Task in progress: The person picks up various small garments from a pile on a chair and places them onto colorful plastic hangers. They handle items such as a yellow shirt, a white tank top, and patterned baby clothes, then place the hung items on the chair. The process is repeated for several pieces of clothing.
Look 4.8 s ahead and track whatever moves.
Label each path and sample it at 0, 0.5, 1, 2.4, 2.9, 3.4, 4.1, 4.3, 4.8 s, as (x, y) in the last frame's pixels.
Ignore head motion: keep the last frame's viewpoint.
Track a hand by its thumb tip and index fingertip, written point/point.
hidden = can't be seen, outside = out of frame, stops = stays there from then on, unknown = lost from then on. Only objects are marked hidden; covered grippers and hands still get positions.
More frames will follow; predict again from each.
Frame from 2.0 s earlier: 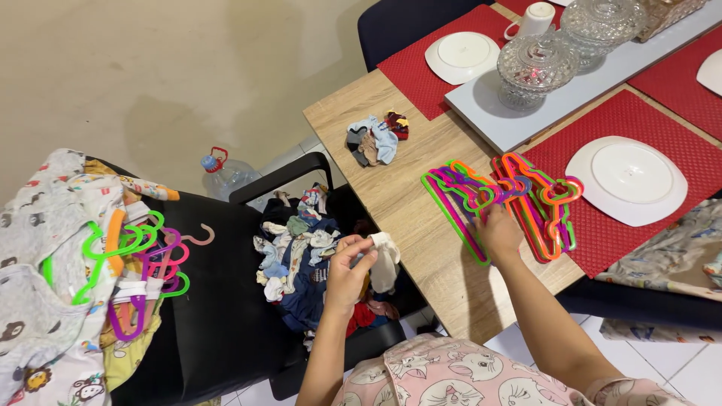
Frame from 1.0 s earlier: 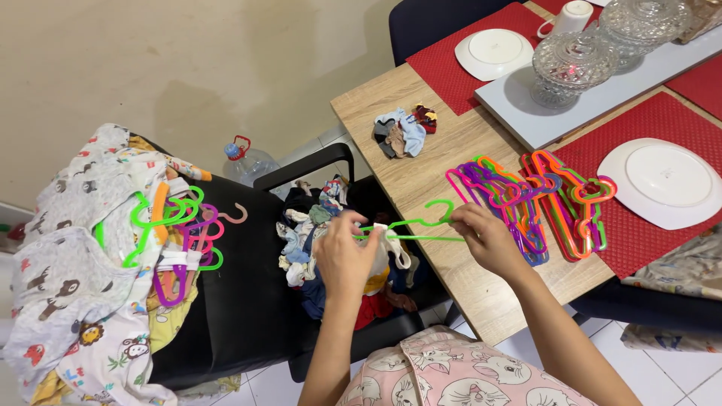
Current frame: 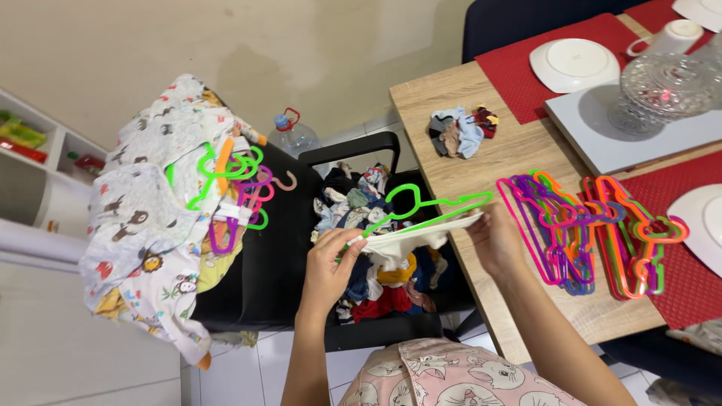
white tank top: (412, 240) (410, 252) (358, 259) (168, 148) stops
green plastic hanger: (426, 211) (414, 216) (359, 229) (232, 150) stops
blue and black garment: hidden hidden hidden (338, 248) (345, 248) (315, 227) (305, 195) (292, 179) (220, 185)
left hand: (363, 242)/(362, 232) (349, 255)/(350, 245) (306, 275)/(302, 268) (343, 271)/(341, 264) (340, 277)/(337, 268) (283, 224)/(288, 222) (270, 187)/(272, 177) (233, 177)/(230, 169) (73, 188)/(42, 168)
right hand: (484, 208)/(481, 209) (487, 183)/(491, 185) (395, 224)/(390, 198) (421, 242)/(421, 246) (447, 270)/(444, 265) (413, 251)/(411, 247) (398, 267)/(399, 250) (373, 258)/(377, 237) (361, 227)/(383, 211)

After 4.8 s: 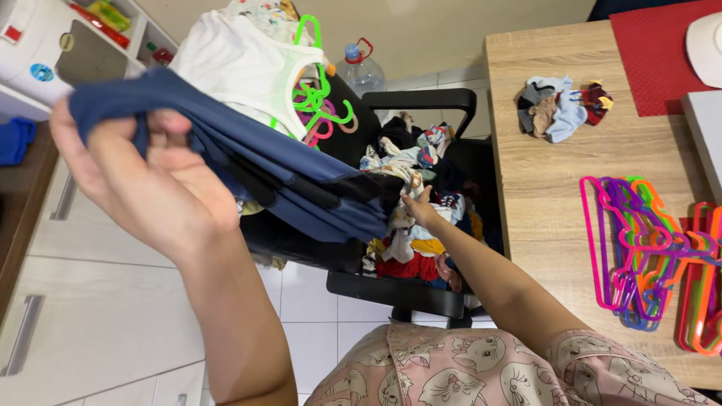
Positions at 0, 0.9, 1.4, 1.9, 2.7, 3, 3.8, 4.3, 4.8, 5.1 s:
blue and black garment: (265, 164) (330, 258) (329, 233) (328, 214) outside outside outside outside outside outside
left hand: (114, 118)/(84, 89) (253, 177)/(271, 161) (329, 213)/(349, 206) (249, 160)/(291, 155) outside outside outside outside outside outside
right hand: (402, 196)/(430, 184) (394, 102)/(381, 108) (408, 193)/(398, 153) (452, 259)/(450, 233) outside outside outside outside outside (702, 371)/(691, 361)

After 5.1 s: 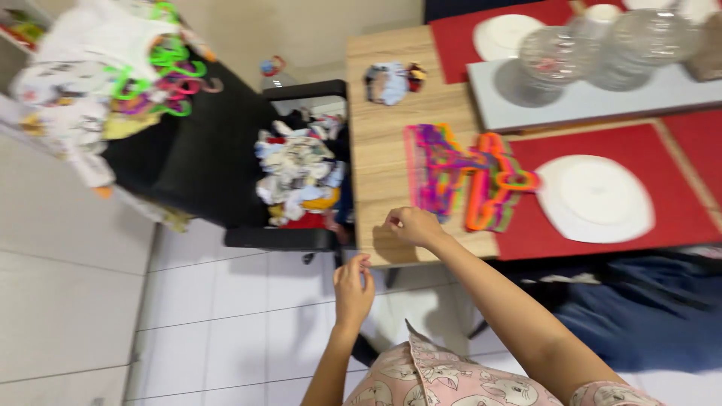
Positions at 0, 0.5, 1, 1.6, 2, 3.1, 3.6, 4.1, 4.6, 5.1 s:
small white patterned baby cloth: hidden (289, 159) (277, 174) (333, 74) (358, 88) stops
cream patterned baby garment: (302, 160) (302, 160) (302, 160) (302, 160) (277, 184) (189, 159) (181, 161) (213, 187) (243, 222) (257, 227)
left hand: (367, 271)/(367, 256) (221, 264)/(216, 246) (185, 254)/(186, 236) (223, 189)/(228, 177) (245, 183)/(251, 173) (19, 30)/(9, 22) (72, 85)/(86, 73) (31, 155)/(66, 110) (115, 206)/(125, 187) (155, 223)/(164, 204)
right hand: (391, 226)/(391, 224) (293, 214)/(294, 213) (271, 174)/(273, 173) (301, 89)/(310, 75) (283, 157)/(283, 150) (114, 84)/(122, 72) (117, 78)/(118, 73) (137, 177)/(148, 158) (152, 218)/(160, 200) (182, 239)/(189, 207)

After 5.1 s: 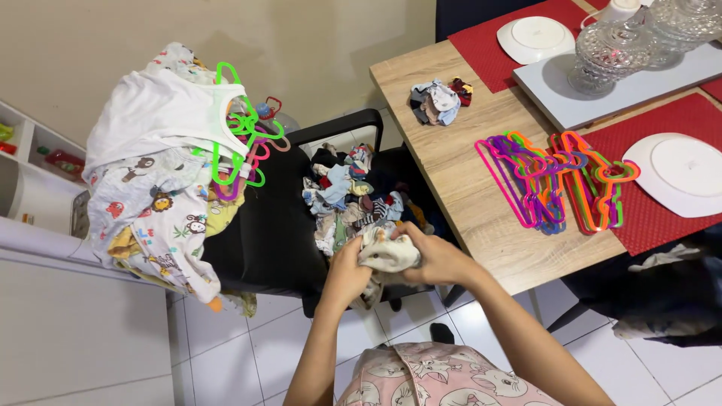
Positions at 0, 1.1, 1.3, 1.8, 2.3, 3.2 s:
cream patterned baby garment: (387, 254) (422, 242) (427, 246) (433, 248) (417, 240) (428, 247)
left hand: (366, 262)/(370, 238) (412, 239)/(409, 226) (421, 247)/(401, 230) (433, 251)/(417, 236) (429, 256)/(419, 239) (419, 260)/(408, 242)
right hand: (408, 273)/(400, 237) (427, 238)/(427, 216) (426, 226)/(425, 208) (427, 226)/(429, 210) (427, 238)/(437, 224) (441, 230)/(449, 209)

